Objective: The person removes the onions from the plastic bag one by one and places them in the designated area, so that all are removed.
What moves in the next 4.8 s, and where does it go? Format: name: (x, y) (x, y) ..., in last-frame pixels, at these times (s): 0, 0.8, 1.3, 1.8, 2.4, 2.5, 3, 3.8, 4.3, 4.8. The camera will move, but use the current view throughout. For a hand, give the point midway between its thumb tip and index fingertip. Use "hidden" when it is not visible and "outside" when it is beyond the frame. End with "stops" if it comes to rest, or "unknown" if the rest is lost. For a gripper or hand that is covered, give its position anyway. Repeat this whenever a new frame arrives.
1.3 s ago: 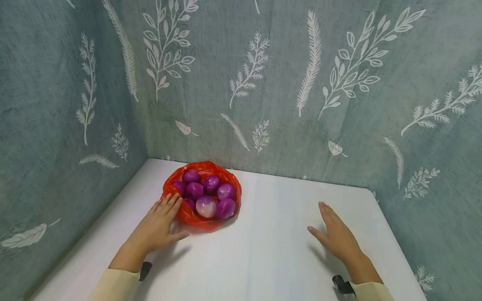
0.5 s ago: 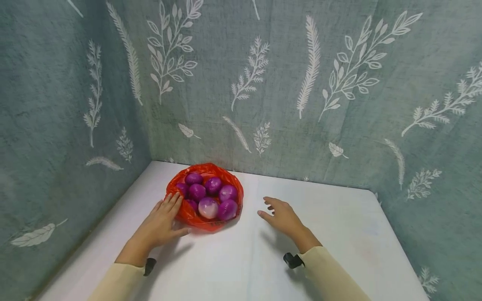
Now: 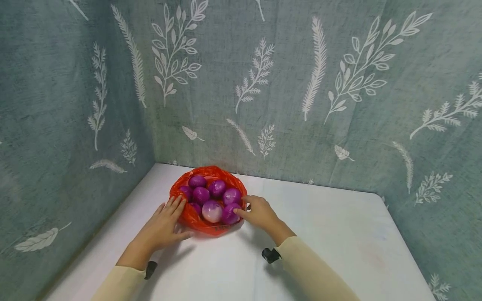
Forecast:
purple onion: (230, 214) (233, 213) (252, 195) (265, 197) (269, 197) (269, 198) (264, 197) (271, 198) (270, 198) (272, 202)
right hand: (231, 204) (228, 206) (249, 191) (263, 193) (268, 196) (267, 197) (262, 196) (263, 195) (266, 191) (259, 189)

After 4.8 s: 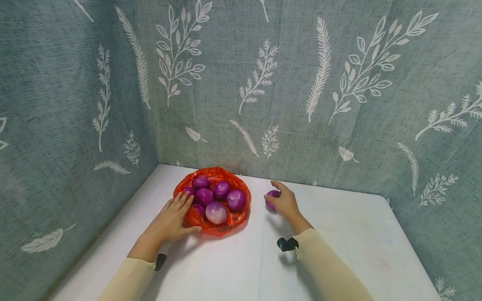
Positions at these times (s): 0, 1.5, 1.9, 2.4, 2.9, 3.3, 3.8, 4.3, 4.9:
purple onion: (236, 200) (236, 199) (235, 200) (236, 196) (240, 191) (246, 190) (261, 189) (275, 188) (285, 192)
right hand: (262, 188) (227, 197) (228, 198) (231, 193) (238, 188) (242, 186) (257, 186) (272, 185) (282, 188)

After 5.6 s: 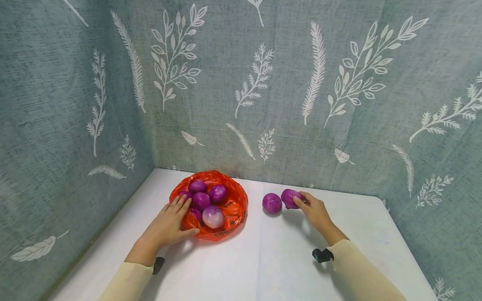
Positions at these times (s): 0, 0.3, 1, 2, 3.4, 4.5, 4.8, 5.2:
right hand: (290, 194) (291, 197) (294, 200) (292, 200) (290, 190) (249, 191) (238, 198) (224, 203)

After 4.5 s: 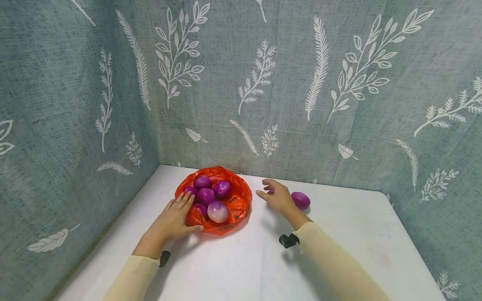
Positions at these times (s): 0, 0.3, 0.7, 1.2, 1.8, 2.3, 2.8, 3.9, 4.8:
pale purple-and-white onion: (218, 212) (218, 212) (218, 212) (218, 212) (218, 212) (218, 213) (220, 213) (238, 205) (264, 197)
right hand: (253, 187) (242, 193) (228, 199) (222, 201) (217, 207) (215, 210) (214, 211) (232, 202) (260, 196)

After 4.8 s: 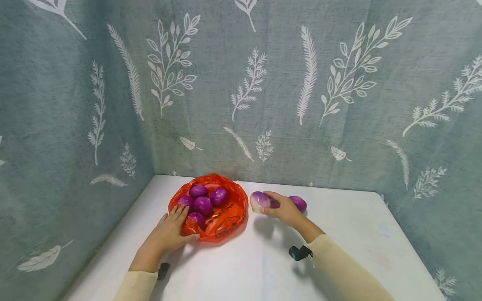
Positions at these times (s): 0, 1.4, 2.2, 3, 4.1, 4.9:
pale purple-and-white onion: (261, 201) (291, 199) (308, 198) (319, 201) (322, 206) (323, 207)
right hand: (256, 201) (287, 195) (303, 195) (314, 197) (316, 202) (316, 206)

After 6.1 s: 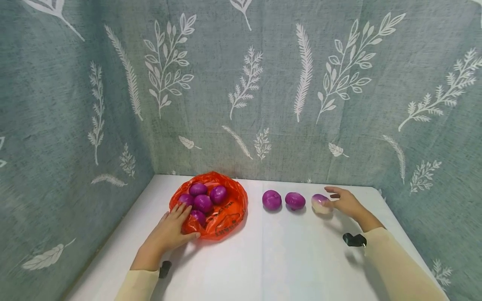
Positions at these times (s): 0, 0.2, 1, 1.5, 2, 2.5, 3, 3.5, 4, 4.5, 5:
purple onion: (197, 218) (197, 218) (197, 218) (206, 221) (213, 223) (220, 223) (219, 220) (219, 221) (218, 223) (216, 225) (217, 226)
red plastic bag of onions: (209, 207) (209, 207) (209, 206) (214, 206) (217, 208) stops
right hand: (315, 195) (311, 194) (281, 188) (267, 192) (249, 198) (232, 207) (218, 212) (212, 220) (213, 218) (211, 225) (212, 227)

